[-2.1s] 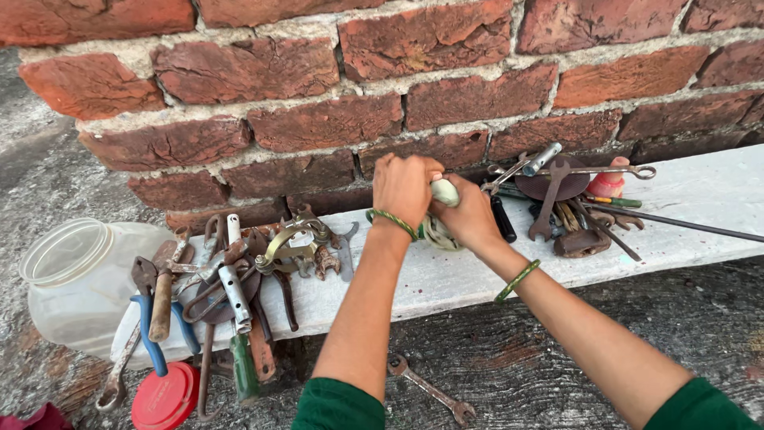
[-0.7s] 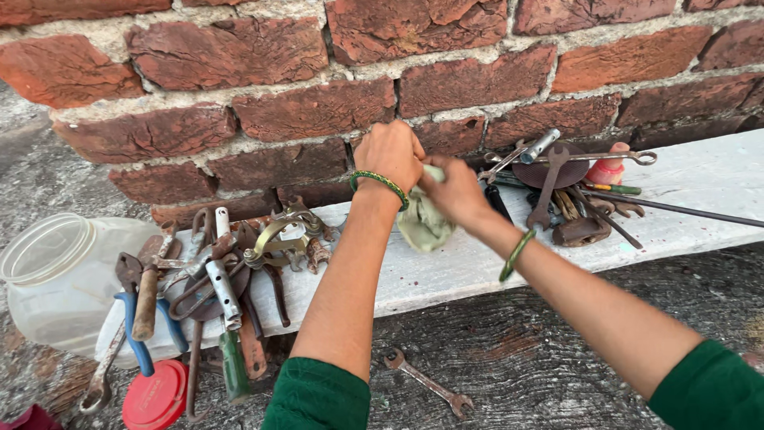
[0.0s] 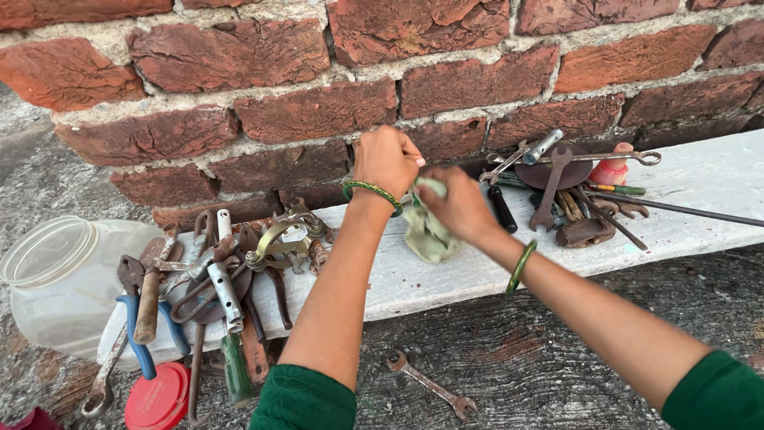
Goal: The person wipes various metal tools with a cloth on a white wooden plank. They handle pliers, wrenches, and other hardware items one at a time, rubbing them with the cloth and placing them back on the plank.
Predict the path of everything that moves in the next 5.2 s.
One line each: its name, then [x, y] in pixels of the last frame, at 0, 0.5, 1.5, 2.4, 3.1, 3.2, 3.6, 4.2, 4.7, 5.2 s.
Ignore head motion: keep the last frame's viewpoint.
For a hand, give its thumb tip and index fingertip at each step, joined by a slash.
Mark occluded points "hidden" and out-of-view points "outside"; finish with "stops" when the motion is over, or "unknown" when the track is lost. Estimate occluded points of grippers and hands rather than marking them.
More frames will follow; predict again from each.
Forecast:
pale green cloth: [427, 225] [430, 222] [426, 216] [424, 226] [419, 227] [422, 233] [408, 221] [413, 222] [406, 220] [410, 229]
small green screwdriver: hidden hidden hidden [408, 193] [400, 193] [399, 193] [398, 189] [396, 182] [394, 177] [393, 187]
left hand: [417, 158]/[418, 153] [418, 160]/[419, 159] [407, 154]/[405, 152] [401, 155]/[410, 153] [395, 143]/[392, 145] [387, 141]/[381, 142] [385, 157]/[388, 156] [400, 160]/[403, 154] stops
right hand: [420, 190]/[423, 178] [426, 185]/[426, 183] [417, 175]/[422, 161] [414, 189]/[416, 179] [407, 194]/[409, 189] [407, 204]/[411, 195] [396, 182]/[404, 168] [406, 186]/[416, 171] [398, 185]/[410, 174] [399, 200]/[408, 187]

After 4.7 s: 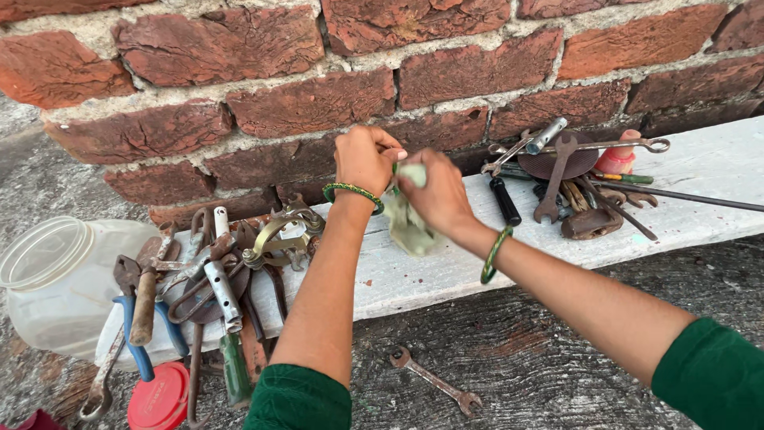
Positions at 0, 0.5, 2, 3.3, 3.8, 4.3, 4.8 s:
pale green cloth: [408, 215] [413, 224] [429, 224] [442, 193] [453, 196] [449, 198] [440, 207]
small green screwdriver: [395, 171] [394, 181] [407, 164] [421, 196] [423, 178] [422, 152] [421, 166]
left hand: [402, 152]/[398, 147] [399, 156]/[398, 148] [411, 174]/[411, 148] [418, 179]/[425, 172] [424, 174]/[421, 166] [421, 150]/[420, 134] [423, 161]/[423, 142]
right hand: [399, 180]/[411, 168] [400, 195]/[410, 181] [423, 199]/[430, 177] [434, 157]/[437, 142] [454, 132]/[442, 151] [438, 157]/[441, 145] [435, 165]/[442, 147]

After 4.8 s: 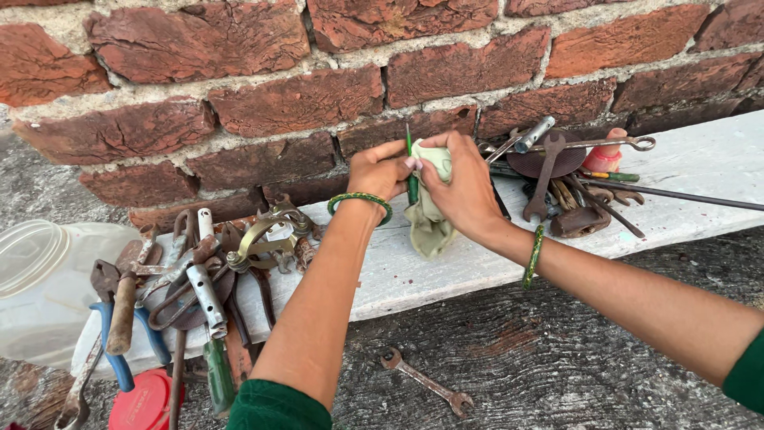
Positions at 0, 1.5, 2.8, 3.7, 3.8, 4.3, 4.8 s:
pale green cloth: [430, 209] [437, 199] [443, 197] [438, 202] [438, 209] [428, 214] [426, 218]
small green screwdriver: [411, 167] [418, 138] [421, 156] [424, 161] [422, 168] [410, 167] [407, 171]
left hand: [413, 162]/[413, 143] [412, 154]/[412, 130] [414, 166]/[422, 142] [422, 168]/[422, 154] [416, 171]/[416, 157] [407, 171]/[406, 156] [405, 169]/[403, 155]
right hand: [425, 166]/[431, 149] [435, 157]/[439, 146] [429, 162]/[429, 152] [435, 155]/[434, 146] [432, 172]/[431, 164] [426, 179]/[425, 171] [422, 187]/[418, 179]

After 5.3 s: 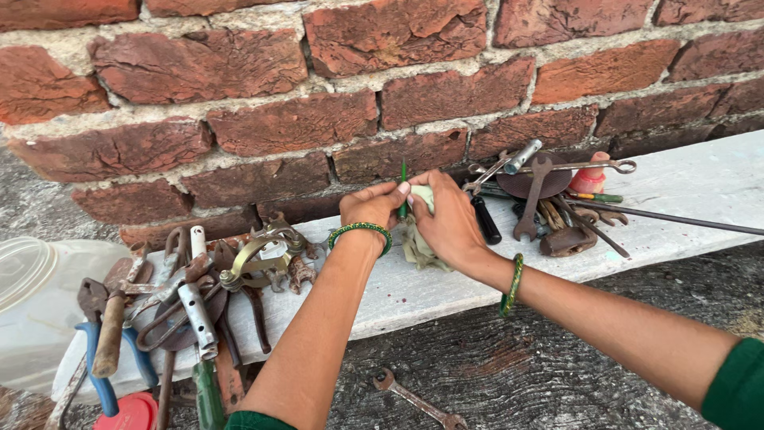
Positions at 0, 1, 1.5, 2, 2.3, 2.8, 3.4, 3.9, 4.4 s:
pale green cloth: [419, 233] [424, 234] [419, 237] [436, 213] [421, 230] [420, 232] [419, 241] [426, 233] [427, 228]
small green screwdriver: [403, 191] [407, 180] [400, 178] [427, 187] [402, 181] [402, 180] [393, 181] [405, 180] [408, 175]
left hand: [403, 188]/[398, 186] [402, 181]/[408, 171] [397, 181]/[398, 166] [424, 176]/[428, 181] [399, 173]/[399, 166] [396, 173]/[396, 164] [390, 171]/[388, 166] [399, 171]/[400, 167] [404, 177]/[404, 166]
right hand: [415, 198]/[417, 185] [422, 195]/[422, 184] [417, 196]/[419, 186] [430, 158]/[434, 150] [418, 182]/[419, 176] [417, 183]/[418, 173] [410, 192]/[411, 187] [417, 179]/[420, 172] [419, 178]/[425, 169]

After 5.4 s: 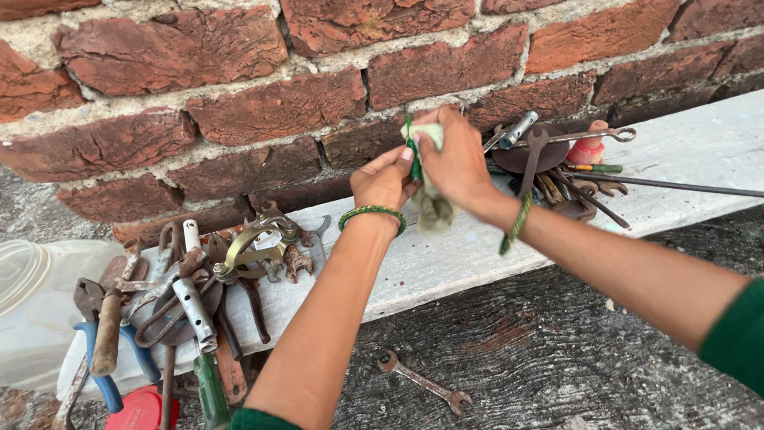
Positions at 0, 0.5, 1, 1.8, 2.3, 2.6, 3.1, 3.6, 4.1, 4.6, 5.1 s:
pale green cloth: [431, 185] [429, 194] [435, 196] [428, 214] [435, 208] [442, 192] [432, 205] [422, 214] stops
small green screwdriver: [412, 149] [410, 154] [421, 164] [404, 165] [419, 166] [430, 174] [418, 171] [406, 164] [401, 164] [403, 164] [400, 158]
left hand: [408, 154]/[412, 147] [407, 158]/[409, 151] [416, 166]/[417, 151] [400, 171]/[402, 150] [414, 173]/[414, 157] [427, 176]/[426, 161] [413, 173]/[417, 159] [404, 165]/[401, 150] [396, 167]/[396, 152] [396, 167]/[397, 156] [393, 153]/[396, 146]
right hand: [419, 135]/[422, 128] [420, 147]/[423, 136] [425, 143]/[425, 138] [419, 172]/[418, 164] [432, 165]/[432, 160] [439, 142]/[437, 138] [430, 152]/[431, 143] [419, 162]/[420, 154] [416, 168]/[415, 158] [418, 174]/[418, 168] [413, 181]/[416, 171]

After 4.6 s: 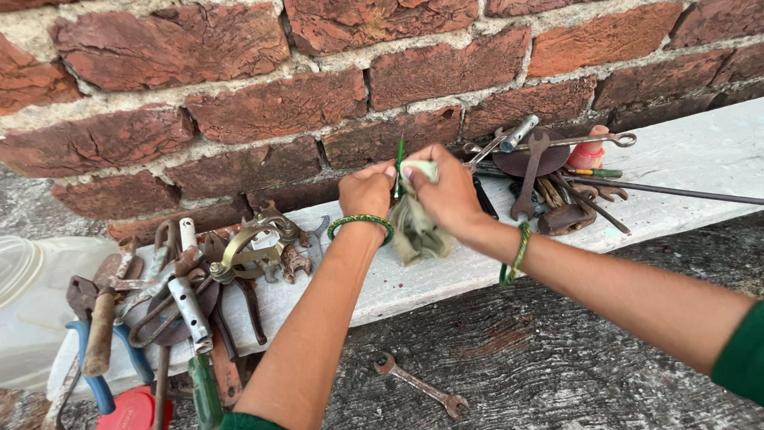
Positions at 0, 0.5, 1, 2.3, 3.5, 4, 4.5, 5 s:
pale green cloth: [417, 221] [412, 220] [413, 213] [425, 152] [696, 107] hidden hidden hidden
small green screwdriver: [399, 167] [396, 161] [394, 162] [402, 161] [647, 106] hidden hidden hidden
left hand: [391, 169]/[393, 159] [389, 156]/[391, 148] [387, 163]/[383, 155] [397, 173]/[397, 157] [649, 125]/[639, 123] [657, 155]/[656, 148] [641, 171]/[648, 139] [666, 157]/[680, 105]
right hand: [414, 177]/[413, 171] [409, 184]/[411, 174] [409, 179]/[413, 170] [438, 186]/[420, 165] [697, 148]/[671, 114] [671, 176]/[674, 154] [663, 163]/[660, 121] [680, 149]/[699, 101]

